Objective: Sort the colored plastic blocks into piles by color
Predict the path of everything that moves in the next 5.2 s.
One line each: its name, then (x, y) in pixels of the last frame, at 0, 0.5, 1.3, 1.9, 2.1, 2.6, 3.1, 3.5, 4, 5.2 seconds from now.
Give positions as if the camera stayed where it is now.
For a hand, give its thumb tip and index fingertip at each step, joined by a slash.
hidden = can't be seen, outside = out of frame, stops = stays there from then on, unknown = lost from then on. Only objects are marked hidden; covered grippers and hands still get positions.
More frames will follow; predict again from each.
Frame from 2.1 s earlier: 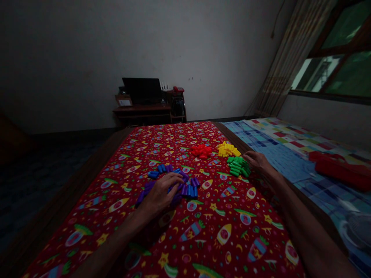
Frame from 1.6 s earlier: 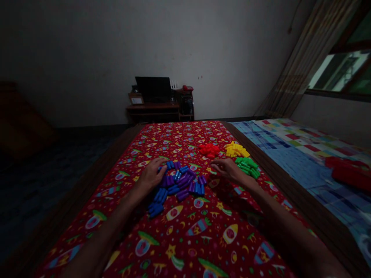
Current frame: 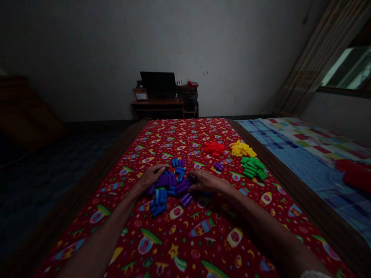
purple block: (188, 181) (194, 166) hidden hidden hidden hidden hidden hidden hidden hidden
purple block: hidden hidden (191, 176) (217, 165) hidden hidden hidden hidden hidden hidden
purple block: (207, 180) (207, 180) (207, 180) (207, 180) (208, 179) (219, 168) hidden hidden hidden hidden
purple block: hidden hidden hidden (172, 179) (172, 179) (174, 176) (186, 175) (191, 172) (226, 163) hidden
left hand: (167, 168)/(170, 169) (186, 188)/(186, 180) (190, 176)/(187, 177) (173, 179)/(174, 174) (173, 184)/(174, 177) (178, 177)/(177, 175) (183, 176)/(184, 172) (188, 174)/(186, 172) (169, 174)/(170, 171) (162, 181)/(161, 179)
right hand: (191, 190)/(186, 181) (195, 170)/(192, 167) (204, 166)/(203, 170) (216, 164)/(212, 161) (208, 176)/(206, 176) (216, 162)/(212, 163) (226, 156)/(225, 161) (196, 175)/(194, 176) (229, 163)/(227, 164) (212, 169)/(212, 170)

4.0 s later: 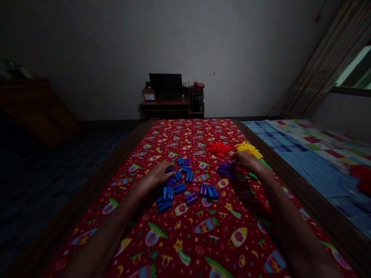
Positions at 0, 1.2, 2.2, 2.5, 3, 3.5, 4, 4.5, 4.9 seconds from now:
green block: hidden (171, 183) (171, 183) (171, 183) (173, 181) (174, 180) (205, 183) (261, 163) hidden
purple block: (170, 181) hidden hidden (164, 174) (194, 168) (229, 171) hidden hidden hidden
left hand: (174, 172)/(176, 169) (168, 178)/(167, 177) (165, 181)/(167, 178) (164, 181)/(168, 177) (192, 170)/(191, 170) (175, 184)/(177, 177) (204, 188)/(206, 178) (200, 180)/(202, 180) (196, 177)/(199, 176)
right hand: (234, 164)/(232, 164) (217, 169)/(217, 170) (226, 162)/(222, 163) (225, 161)/(219, 156) (196, 171)/(194, 172) (230, 170)/(227, 169) (208, 185)/(201, 181) (261, 160)/(255, 157) (260, 161)/(255, 160)

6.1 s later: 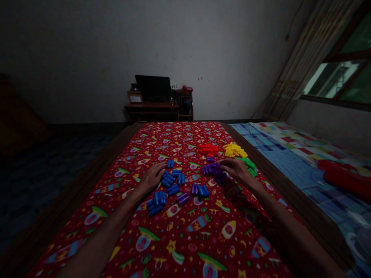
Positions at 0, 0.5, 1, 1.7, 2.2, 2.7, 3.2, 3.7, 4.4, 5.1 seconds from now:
purple block: (194, 189) (194, 189) (194, 189) (194, 189) (194, 189) (194, 187) (208, 174) hidden hidden hidden
left hand: (165, 169)/(168, 166) (164, 170)/(168, 168) (164, 170)/(168, 169) (164, 170)/(168, 168) (164, 170)/(168, 169) (164, 171)/(168, 168) (164, 171)/(168, 169) (164, 171)/(168, 168) (164, 171)/(168, 169) (177, 169)/(182, 167)
right hand: (221, 166)/(216, 166) (217, 158)/(216, 160) (209, 158)/(209, 156) (212, 180)/(210, 179) (211, 184)/(207, 175) (189, 194)/(187, 192) (206, 179)/(204, 175) (185, 197)/(181, 191) (195, 197)/(189, 191) (172, 177)/(171, 164)

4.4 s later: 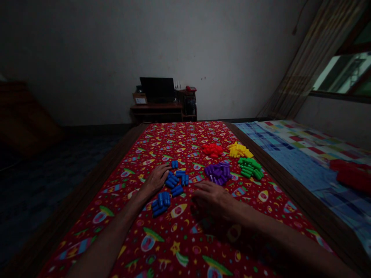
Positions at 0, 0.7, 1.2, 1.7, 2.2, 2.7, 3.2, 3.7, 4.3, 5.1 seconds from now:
blue block: (174, 164) hidden hidden (168, 177) stops
blue block: hidden hidden hidden (199, 200) (236, 190) (243, 189) stops
blue block: hidden hidden hidden hidden (179, 200) (204, 208) (256, 192) (259, 191) stops
blue block: hidden hidden hidden hidden (200, 205) (200, 205) (200, 205) (200, 205) (200, 205) (237, 194)
blue block: hidden hidden hidden hidden hidden hidden hidden (168, 198) (172, 197) (177, 195)
left hand: (169, 171)/(172, 169) (181, 169)/(186, 167) (178, 207)/(181, 188) (186, 191)/(188, 180) (180, 193)/(182, 186) (200, 208)/(198, 195) (189, 212)/(191, 199) (211, 209)/(207, 187) (176, 196)/(176, 187) (180, 198)/(185, 187)
right hand: (199, 198)/(193, 192) (176, 178)/(175, 164) (188, 196)/(181, 192) (201, 204)/(194, 195) (238, 187)/(234, 189) (219, 210)/(210, 198) (253, 188)/(249, 189) (219, 213)/(209, 201) (257, 192)/(256, 190) (236, 197)/(228, 189)

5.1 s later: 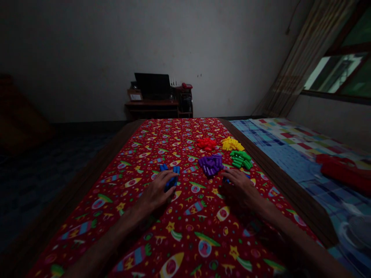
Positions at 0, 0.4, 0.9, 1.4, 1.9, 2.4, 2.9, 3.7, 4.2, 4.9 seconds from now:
blue block: (176, 170) (176, 170) (176, 170) (176, 170) (176, 170) (176, 170) (176, 170) (177, 170) (199, 189) (234, 184)
blue block: (226, 181) (230, 183) (236, 185) hidden hidden hidden hidden hidden hidden hidden
blue block: (152, 193) (152, 193) (152, 193) (152, 193) (152, 193) (164, 188) (175, 184) (235, 179) hidden hidden
blue block: (171, 182) (199, 194) (202, 209) (201, 201) (202, 196) (220, 186) (222, 186) (226, 186) stops
left hand: (173, 186)/(178, 177) (200, 197)/(203, 178) (205, 217)/(206, 198) (198, 209)/(203, 194) (199, 203)/(203, 189) (174, 186)/(176, 178) (176, 194)/(178, 180) (182, 178)/(184, 172) (204, 186)/(202, 176) (170, 171)/(170, 163)
right hand: (225, 184)/(218, 178) (215, 194)/(208, 183) (212, 207)/(201, 198) (226, 182)/(221, 174) (232, 181)/(227, 175) (221, 184)/(214, 181) (229, 194)/(218, 184) (237, 173)/(234, 172) (208, 201)/(199, 194) (235, 180)/(233, 180)

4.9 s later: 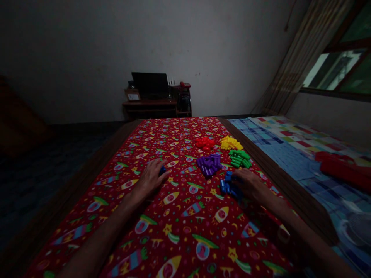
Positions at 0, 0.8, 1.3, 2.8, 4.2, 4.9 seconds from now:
pile of red blocks: (205, 143) (205, 143) (205, 143) (205, 143) hidden (161, 160)
pile of yellow blocks: (231, 144) (231, 144) (231, 144) (231, 144) hidden (174, 159)
pile of green blocks: (240, 158) (240, 158) (240, 158) (240, 158) hidden (198, 161)
blue block: (162, 170) (228, 181) hidden hidden hidden hidden
pile of purple blocks: (209, 164) (209, 164) (209, 164) (209, 164) (209, 164) (192, 172)
pile of blue blocks: hidden hidden (235, 186) (235, 186) (235, 186) (221, 188)
left hand: (168, 171)/(168, 163) (190, 181)/(192, 176) (168, 168)/(170, 166) (128, 170)/(131, 166) (129, 168)/(131, 168) (131, 169)/(135, 167)
right hand: (234, 180)/(232, 180) (229, 181)/(222, 177) (247, 165)/(242, 164) (263, 145)/(255, 150) unknown

